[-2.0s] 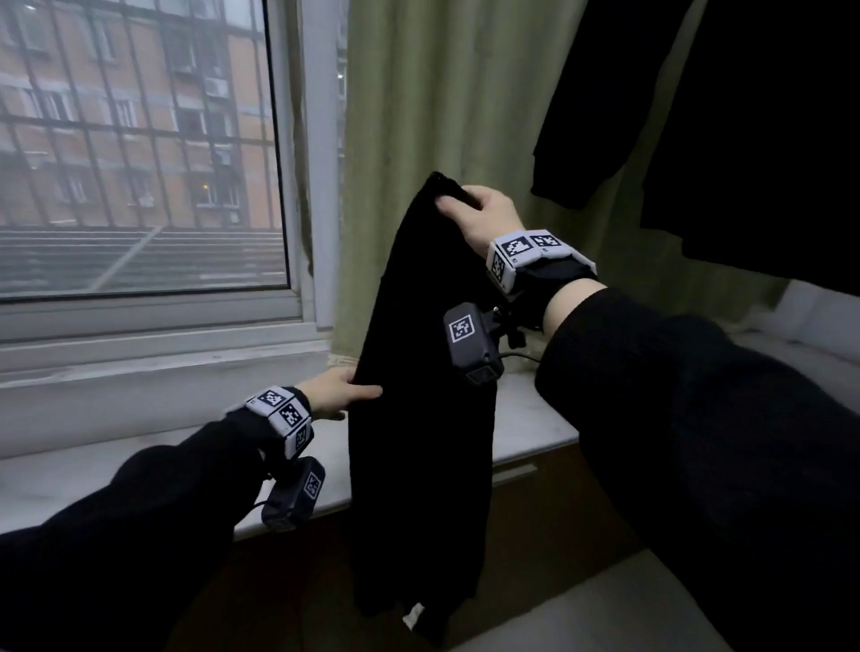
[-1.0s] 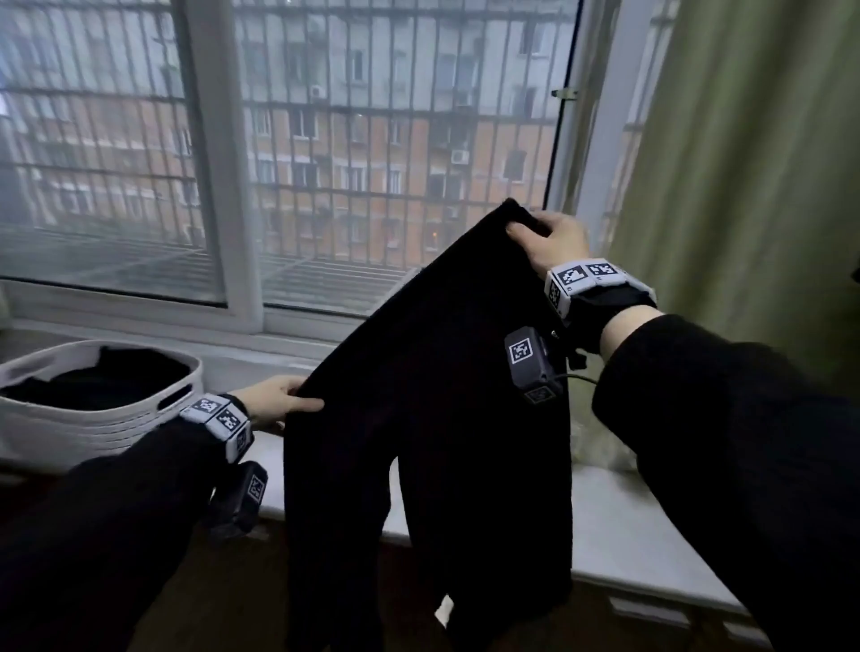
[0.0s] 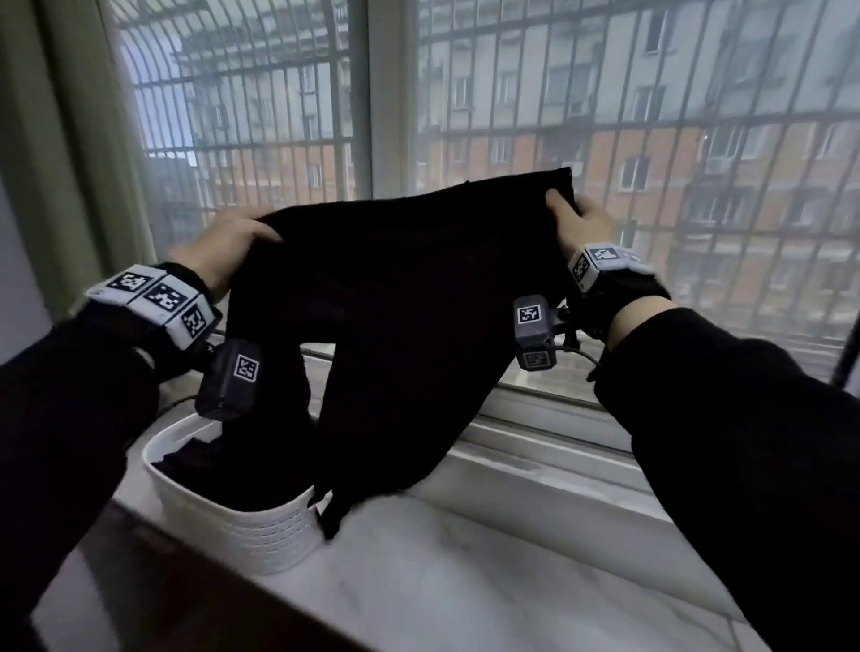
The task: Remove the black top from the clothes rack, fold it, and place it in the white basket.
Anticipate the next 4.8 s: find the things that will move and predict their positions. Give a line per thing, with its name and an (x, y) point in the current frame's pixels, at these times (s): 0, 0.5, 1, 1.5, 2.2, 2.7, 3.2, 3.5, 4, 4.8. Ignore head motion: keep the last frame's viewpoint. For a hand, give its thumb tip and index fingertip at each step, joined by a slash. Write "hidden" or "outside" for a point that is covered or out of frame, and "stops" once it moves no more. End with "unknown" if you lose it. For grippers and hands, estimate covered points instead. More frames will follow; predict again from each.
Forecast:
black top: (396, 316) (561, 577) outside outside outside outside outside outside outside outside
left hand: (273, 243)/(302, 226) (499, 512)/(517, 509) outside/(641, 641) outside outside/(514, 651) (445, 623)/(423, 583) (402, 594)/(382, 603) (417, 516)/(410, 516) (467, 590)/(442, 562) outside/(544, 603)
right hand: (549, 190)/(540, 201) (723, 467)/(707, 454) outside outside outside outside outside/(631, 642) outside outside outside

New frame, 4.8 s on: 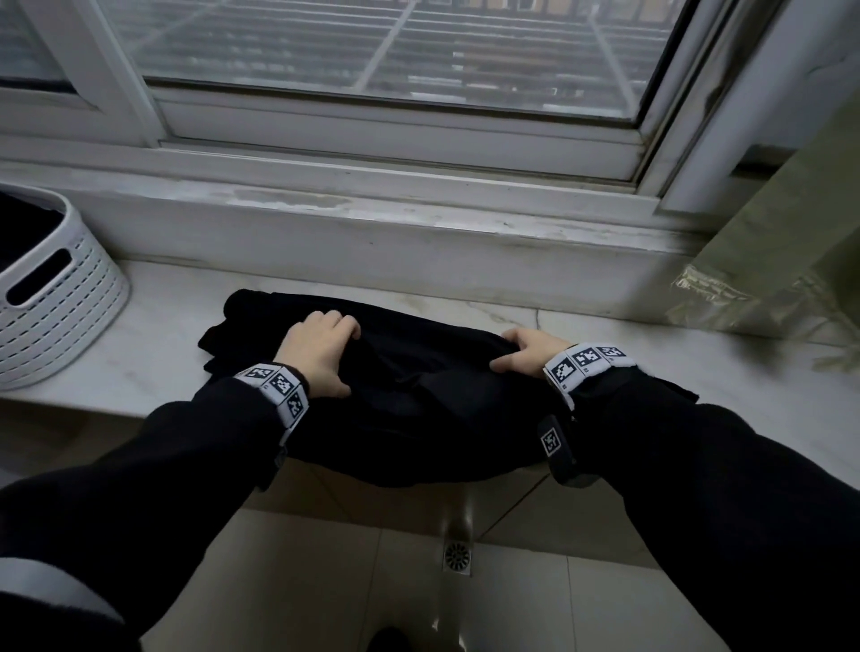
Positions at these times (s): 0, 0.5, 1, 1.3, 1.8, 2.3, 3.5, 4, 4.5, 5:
black top: (423, 390) (456, 405) (443, 402) (443, 403) (443, 368) (421, 369) (434, 369) (551, 358) (538, 383) (520, 393)
left hand: (348, 390)/(356, 337) (359, 378)/(375, 341) (290, 378)/(235, 381) (263, 409)/(260, 414) (255, 331)/(243, 326) (230, 319)/(235, 319) (246, 367)/(245, 379) (604, 313)/(608, 319) (498, 380)/(482, 326) (485, 362)/(458, 372)
right hand: (490, 366)/(492, 359) (561, 431)/(589, 429) (588, 406)/(615, 422) (587, 398)/(614, 412) (567, 372)/(593, 371) (453, 374)/(484, 337) (370, 403)/(380, 357) (670, 312)/(583, 303) (596, 396)/(611, 382) (562, 354)/(582, 303)

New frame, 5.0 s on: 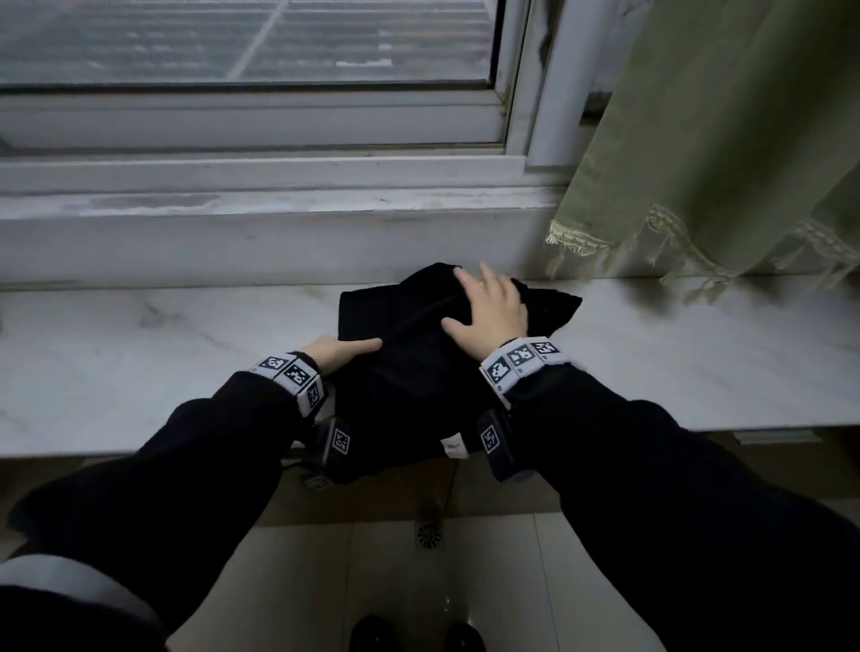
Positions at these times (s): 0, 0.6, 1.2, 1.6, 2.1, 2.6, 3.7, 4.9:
black top: (419, 366) (171, 204) hidden hidden hidden outside outside outside
left hand: (381, 341)/(362, 356) (224, 174)/(210, 115) outside unknown
right hand: (450, 321)/(464, 268) (277, 167)/(271, 125) outside outside outside outside outside outside

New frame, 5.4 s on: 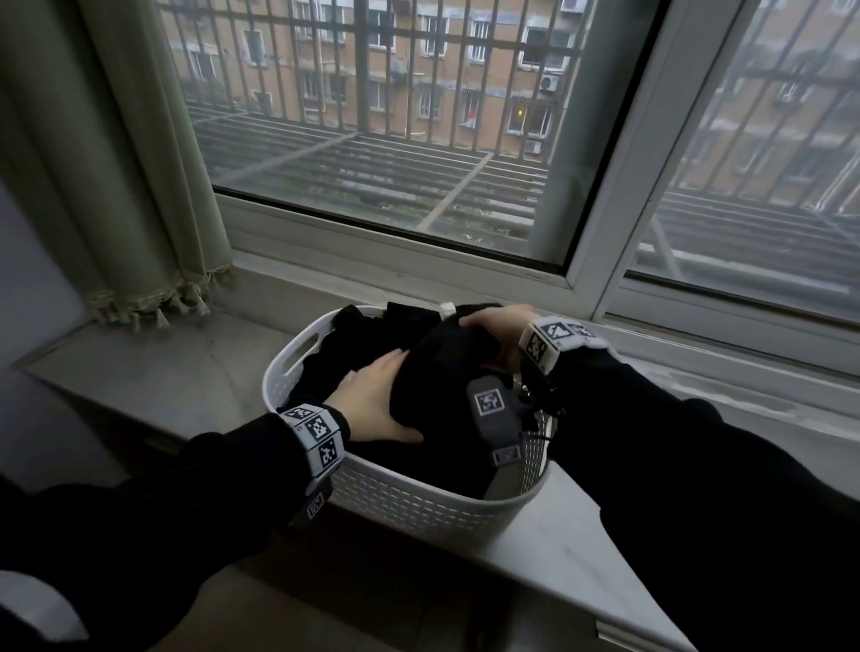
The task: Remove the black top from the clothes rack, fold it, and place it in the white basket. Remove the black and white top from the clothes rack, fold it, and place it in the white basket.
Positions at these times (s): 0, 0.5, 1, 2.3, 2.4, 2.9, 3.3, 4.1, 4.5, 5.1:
black top: (437, 397) (423, 415) (417, 409) (542, 461) (542, 461) hidden hidden hidden hidden hidden
left hand: (426, 439)/(417, 352) (348, 428)/(391, 411) (402, 444)/(406, 398) (684, 240)/(677, 237) outside unknown
right hand: (445, 334)/(466, 335) (482, 425)/(492, 428) (444, 454)/(456, 379) (691, 351)/(685, 339) outside unknown

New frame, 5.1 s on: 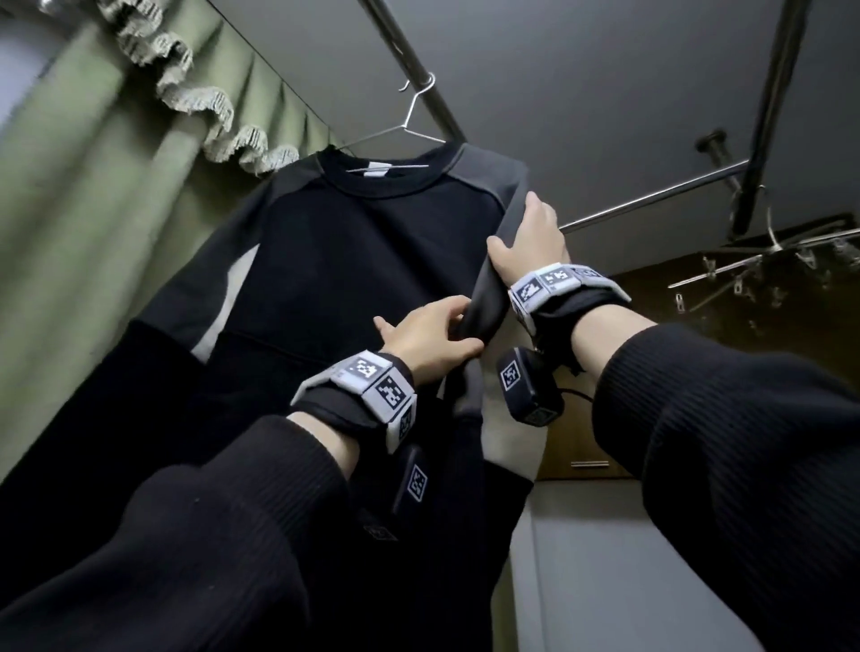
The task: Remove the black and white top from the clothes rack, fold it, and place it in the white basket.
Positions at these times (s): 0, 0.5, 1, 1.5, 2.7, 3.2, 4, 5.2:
black and white sweatshirt: (336, 370) (306, 360) (291, 340) (318, 410) outside outside hidden hidden
left hand: (483, 337)/(485, 321) (435, 361)/(438, 350) (412, 369)/(381, 293) (370, 301)/(312, 231) outside outside outside unknown
right hand: (496, 235)/(531, 196) (482, 220)/(487, 192) (496, 247)/(503, 231) (516, 277)/(505, 264) outside outside outside unknown

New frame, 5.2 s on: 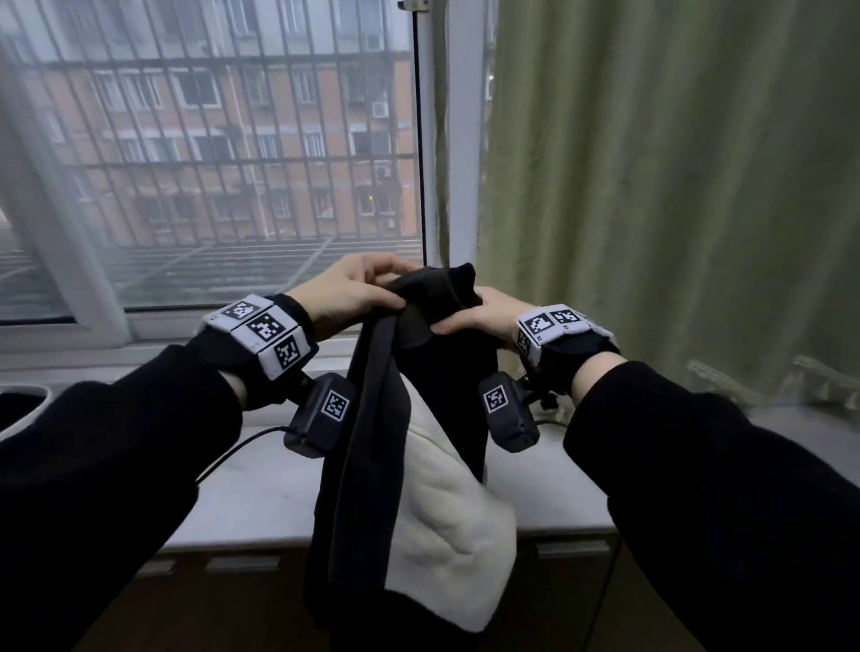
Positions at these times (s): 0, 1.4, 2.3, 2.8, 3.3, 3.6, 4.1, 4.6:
black and white sweatshirt: (410, 470) (286, 329) (39, 314) (282, 466) (293, 481) (289, 493) (274, 528) (285, 480)
left hand: (403, 310)/(424, 279) (113, 226)/(115, 234) outside (260, 432)/(243, 440) (304, 457)/(295, 450) (257, 591)/(260, 571) (181, 619)/(183, 608) (195, 395)/(189, 384)
right hand: (432, 334)/(431, 311) (353, 155)/(378, 160) (193, 170)/(226, 184) (409, 384)/(419, 378) (323, 458)/(328, 453) (333, 469)/(341, 468) (351, 488)/(361, 484) (375, 460)/(398, 456)

